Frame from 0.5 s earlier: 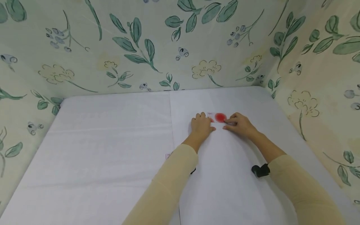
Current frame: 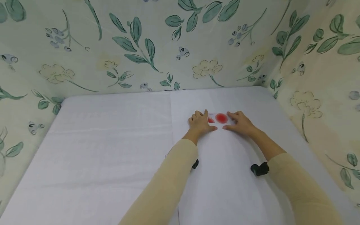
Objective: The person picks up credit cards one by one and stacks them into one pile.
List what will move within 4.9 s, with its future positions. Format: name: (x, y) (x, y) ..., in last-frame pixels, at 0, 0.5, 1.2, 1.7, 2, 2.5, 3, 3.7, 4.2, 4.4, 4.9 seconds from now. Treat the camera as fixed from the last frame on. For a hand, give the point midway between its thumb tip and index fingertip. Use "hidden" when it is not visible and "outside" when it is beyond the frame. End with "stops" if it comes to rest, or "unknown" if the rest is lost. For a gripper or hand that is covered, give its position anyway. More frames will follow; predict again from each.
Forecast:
white credit card with red circles: (218, 118) (218, 120) (218, 121) (218, 121) (219, 121) (218, 121) (217, 120) (211, 116) (204, 117) (201, 117) (191, 119)
left hand: (215, 119) (214, 119) (214, 120) (213, 119) (213, 119) (214, 122) (214, 120) (206, 116) (198, 118) (195, 117) (185, 120)
right hand: (229, 120) (229, 121) (230, 121) (230, 120) (229, 120) (227, 121) (226, 122) (221, 117) (214, 119) (211, 118) (202, 121)

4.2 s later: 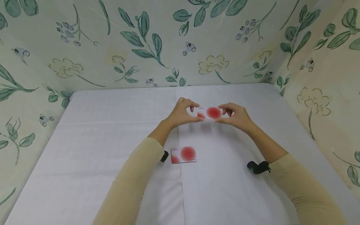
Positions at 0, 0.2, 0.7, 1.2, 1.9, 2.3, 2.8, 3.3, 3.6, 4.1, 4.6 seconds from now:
white credit card with red circles: (210, 113) (207, 113) (198, 115) (193, 121) (188, 136) (185, 144) (185, 147) (184, 151) stops
left hand: (204, 113) (201, 113) (191, 116) (186, 123) (180, 137) (177, 147) (177, 151) (176, 155) stops
right hand: (220, 115) (217, 114) (208, 117) (204, 123) (200, 138) (198, 146) (197, 150) (196, 154) stops

